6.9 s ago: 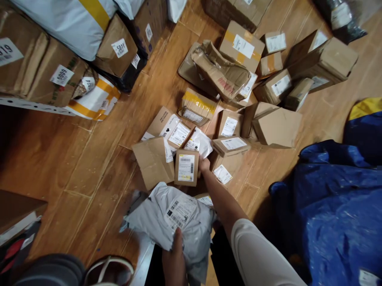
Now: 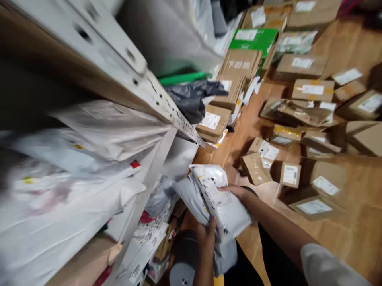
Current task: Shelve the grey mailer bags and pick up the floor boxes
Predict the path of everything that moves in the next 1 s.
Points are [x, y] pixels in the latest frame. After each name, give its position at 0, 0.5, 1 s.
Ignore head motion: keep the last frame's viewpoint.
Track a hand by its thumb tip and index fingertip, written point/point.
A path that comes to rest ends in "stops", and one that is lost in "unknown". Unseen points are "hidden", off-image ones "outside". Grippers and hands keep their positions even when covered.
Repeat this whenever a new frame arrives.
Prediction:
long grey mailer bag: [197, 208] [200, 217] [200, 217]
small white mailer bag: [222, 200] [167, 181] [170, 175]
left hand: [211, 216]/[208, 212] [198, 220]/[196, 213] [198, 219]/[195, 212]

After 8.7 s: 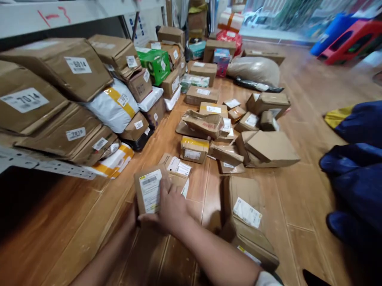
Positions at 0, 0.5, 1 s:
small cardboard box with white and yellow label: [152, 191] [158, 195] [174, 205]
flat cardboard box with white label: [226, 154] [223, 151] [151, 196]
left hand: [137, 192]/[152, 192] [149, 196]/[144, 179] [148, 198]/[138, 173]
right hand: [145, 211]/[164, 175] [227, 157]/[230, 155] [179, 184]/[165, 186]

